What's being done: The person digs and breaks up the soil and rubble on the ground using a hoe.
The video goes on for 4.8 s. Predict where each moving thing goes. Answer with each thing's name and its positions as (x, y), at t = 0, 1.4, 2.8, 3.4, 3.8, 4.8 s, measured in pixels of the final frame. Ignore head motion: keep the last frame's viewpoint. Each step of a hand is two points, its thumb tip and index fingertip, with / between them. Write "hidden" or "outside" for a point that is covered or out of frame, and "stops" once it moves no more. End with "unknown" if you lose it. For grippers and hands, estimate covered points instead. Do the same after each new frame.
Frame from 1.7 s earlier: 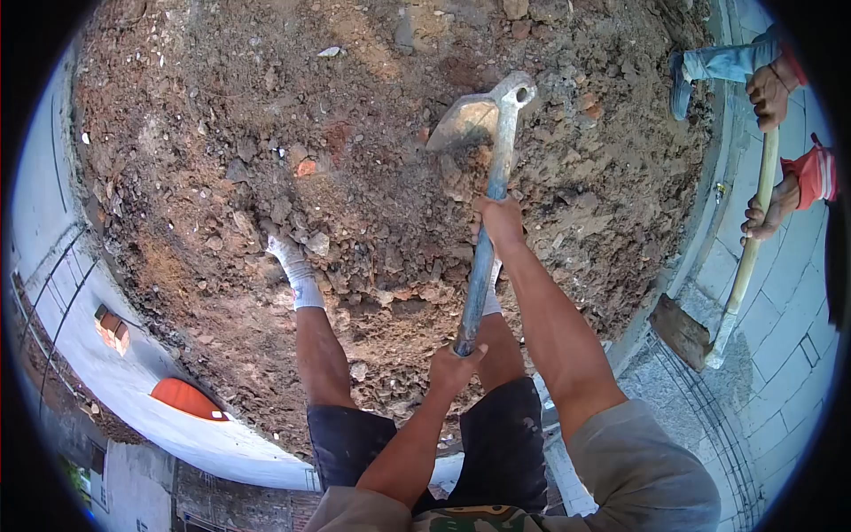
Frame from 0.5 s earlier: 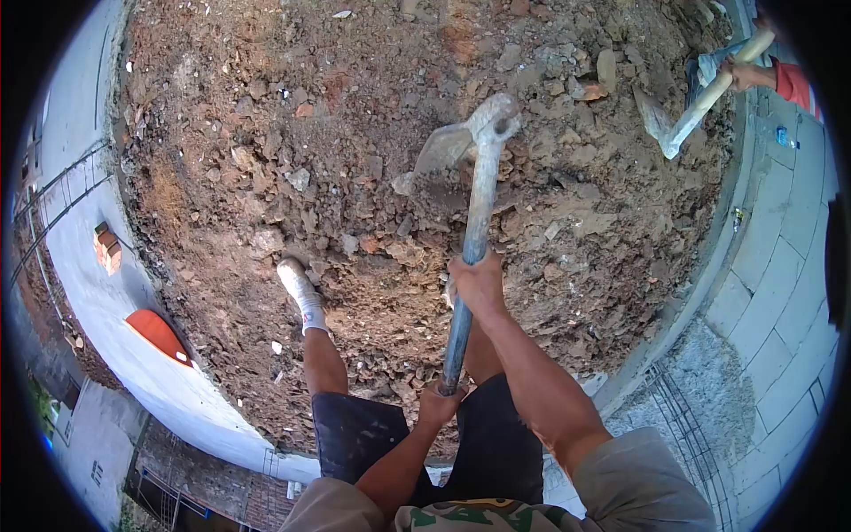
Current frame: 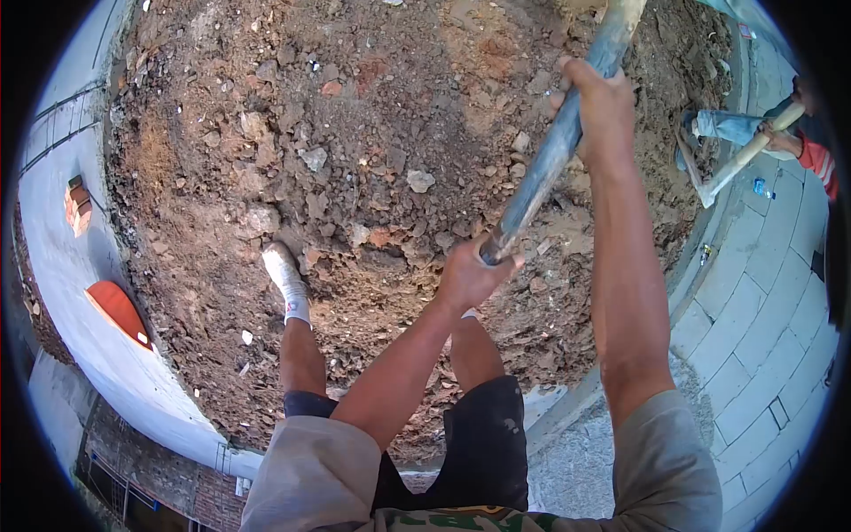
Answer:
hoe with blue-grey handle: (601, 64) (481, 195) outside (322, 169) (259, 97) (243, 70)
left hand: (521, 262)/(504, 254) (431, 393)/(420, 388) (351, 263)/(345, 263) (365, 361)/(366, 361) (262, 244)/(254, 245) (281, 219)/(278, 233)
right hand: (566, 64)/(574, 70) (411, 250)/(428, 243) (251, 73)/(268, 65) (274, 219)/(284, 211) (250, 112)/(253, 118) (241, 82)/(255, 78)

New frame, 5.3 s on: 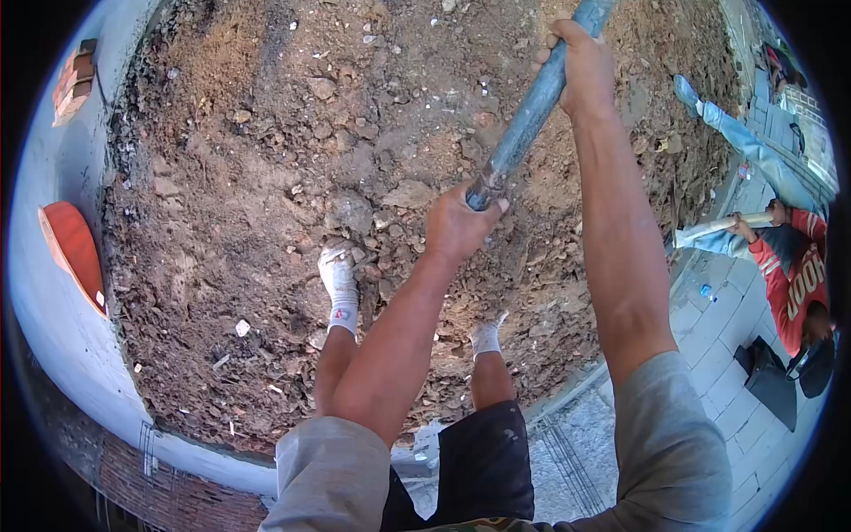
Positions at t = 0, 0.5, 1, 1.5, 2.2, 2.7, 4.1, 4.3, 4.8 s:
hoe with blue-grey handle: (588, 20) (619, 124) (540, 185) (487, 219) (587, 201) (523, 139) (518, 158) (527, 174) (481, 279)
left hand: (503, 221)/(485, 222) (502, 317)/(483, 313) (487, 385)/(474, 382) (489, 399)/(476, 398) (513, 385)/(496, 376) (510, 300)/(496, 312) (498, 321)/(480, 325) (473, 323)/(456, 319) (483, 419)/(473, 425)
right hand: (554, 27)/(557, 33) (571, 159)/(574, 157) (494, 227)/(503, 217) (465, 264)/(471, 260) (558, 234)/(558, 234) (497, 154)/(499, 154) (492, 178)/(494, 183) (497, 202)/(497, 204) (474, 324)/(477, 323)

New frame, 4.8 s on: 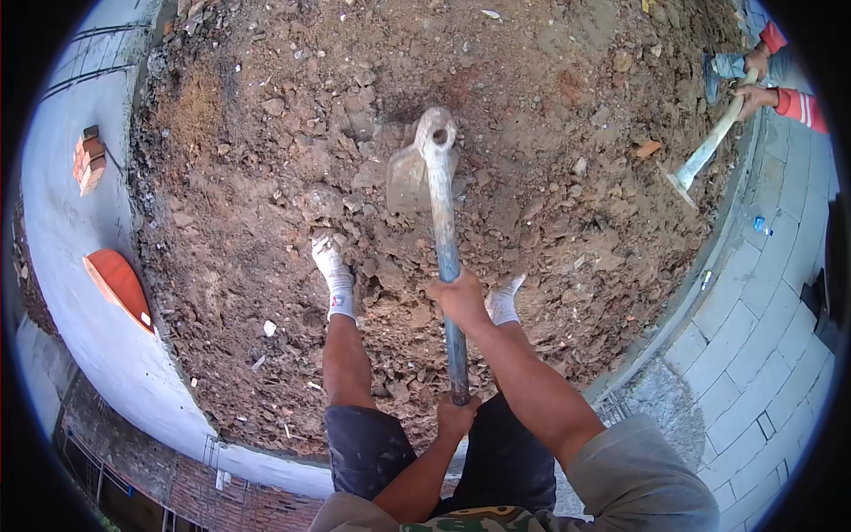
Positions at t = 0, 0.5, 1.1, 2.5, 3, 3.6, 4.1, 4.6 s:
hoe with blue-grey handle: (445, 237) (534, 65) (460, 343) (532, 248) (647, 176) (617, 260) (482, 343) (542, 164)
left hand: (481, 395)/(472, 403) (462, 267)/(448, 268) (464, 462)/(451, 461) (497, 391)/(484, 395) (560, 306)/(550, 300) (530, 384)/(520, 375) (449, 460)/(431, 458) (489, 313)/(476, 313)
right hand: (436, 284)/(442, 282) (480, 95)/(490, 104) (437, 382)/(442, 374) (510, 274)/(511, 276) (625, 195)/(624, 197) (590, 292)/(591, 291) (465, 370)/(470, 370) (509, 197)/(509, 199)

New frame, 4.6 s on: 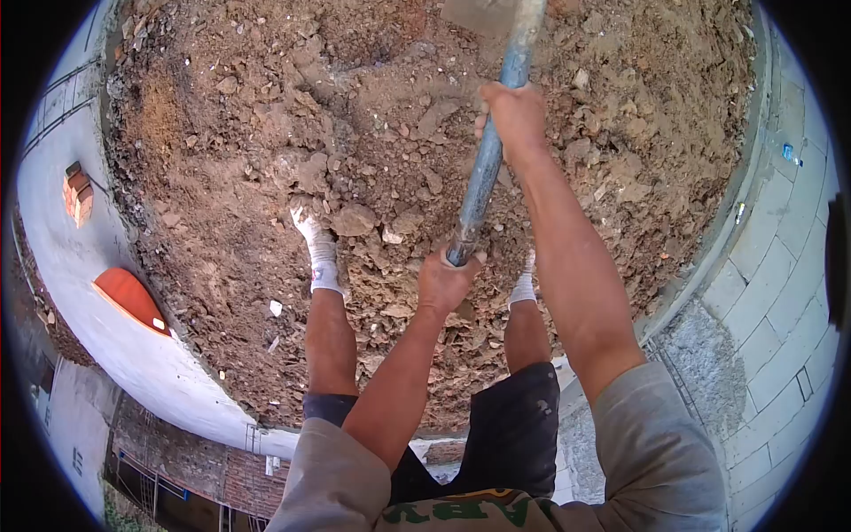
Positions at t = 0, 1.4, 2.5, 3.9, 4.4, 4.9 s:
hoe with blue-grey handle: (517, 64) (455, 306) (382, 247) (253, 145) (432, 311) (326, 104)
left hand: (485, 259)/(472, 261) (473, 430)/(467, 427) (474, 409)/(469, 400) (345, 303)/(340, 304) (486, 441)/(482, 437) (416, 292)/(413, 294)
right hand: (482, 109)/(483, 112) (427, 353)/(434, 353) (363, 317)/(370, 309) (244, 200)/(253, 196) (418, 367)/(426, 365) (313, 144)/(326, 138)

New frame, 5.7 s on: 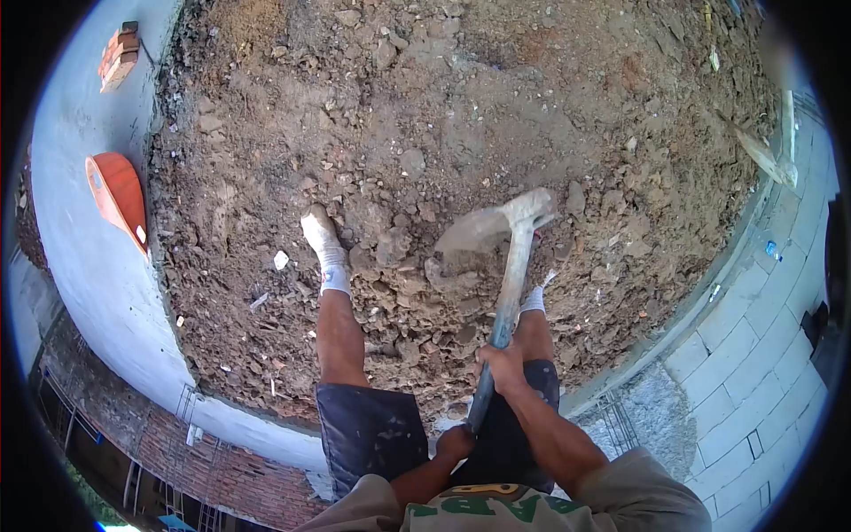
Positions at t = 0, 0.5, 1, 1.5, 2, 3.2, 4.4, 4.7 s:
hoe with blue-grey handle: (508, 303) (467, 225) (515, 287) (654, 261) (642, 363) (520, 459) (593, 331) (540, 331)
left hand: (475, 434)/(468, 435) (455, 383)/(444, 394) (471, 426)/(458, 418) (438, 371)/(420, 355) (568, 420)/(523, 394) unknown
right hand: (481, 347)/(484, 344) (445, 260)/(447, 263) (486, 342)/(490, 341) (645, 369)/(654, 351) (628, 401)/(632, 393) (489, 488)/(489, 486) (546, 374)/(546, 369) (488, 358)/(490, 358)

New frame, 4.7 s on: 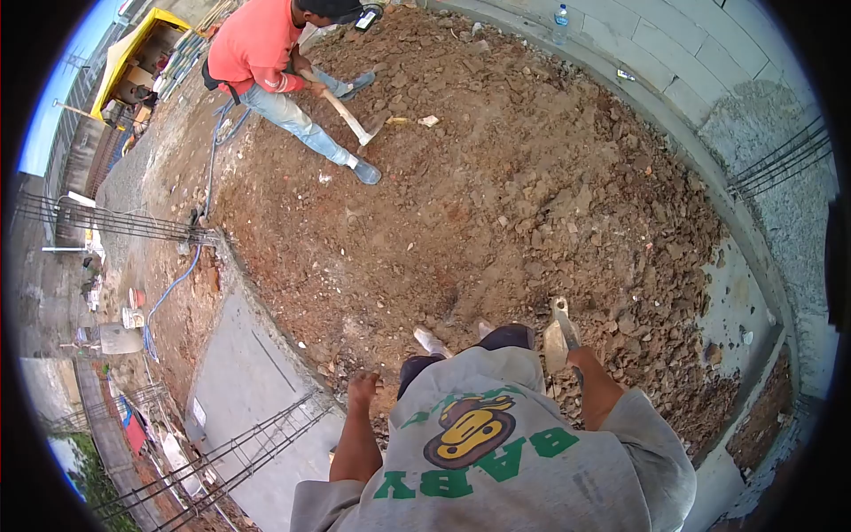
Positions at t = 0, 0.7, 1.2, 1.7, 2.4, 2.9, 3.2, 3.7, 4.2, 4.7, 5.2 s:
hoe with blue-grey handle: (568, 332) (572, 313) (558, 317) (571, 327) (549, 284) (554, 308) (551, 298) (544, 296) (546, 323) (530, 411) (528, 419)
left hand: (377, 371)/(377, 375) (398, 354)/(400, 359) (415, 328)/(415, 335) (393, 368)/(398, 373) (401, 373)/(404, 378) (404, 399)/(411, 401) (401, 385)/(406, 388) (383, 340)/(387, 345) (366, 240)/(365, 245) (463, 263)/(461, 264) (504, 234)/(499, 234)
right hand: (565, 366)/(572, 363) (577, 342)/(584, 345) (563, 348)/(569, 349) (580, 350)/(585, 349) (572, 310)/(579, 307) (573, 333)/(579, 328) (577, 323)/(585, 319) (550, 327)/(565, 324) (542, 355)/(551, 357) (507, 428)/(509, 430) (498, 429)/(496, 434)

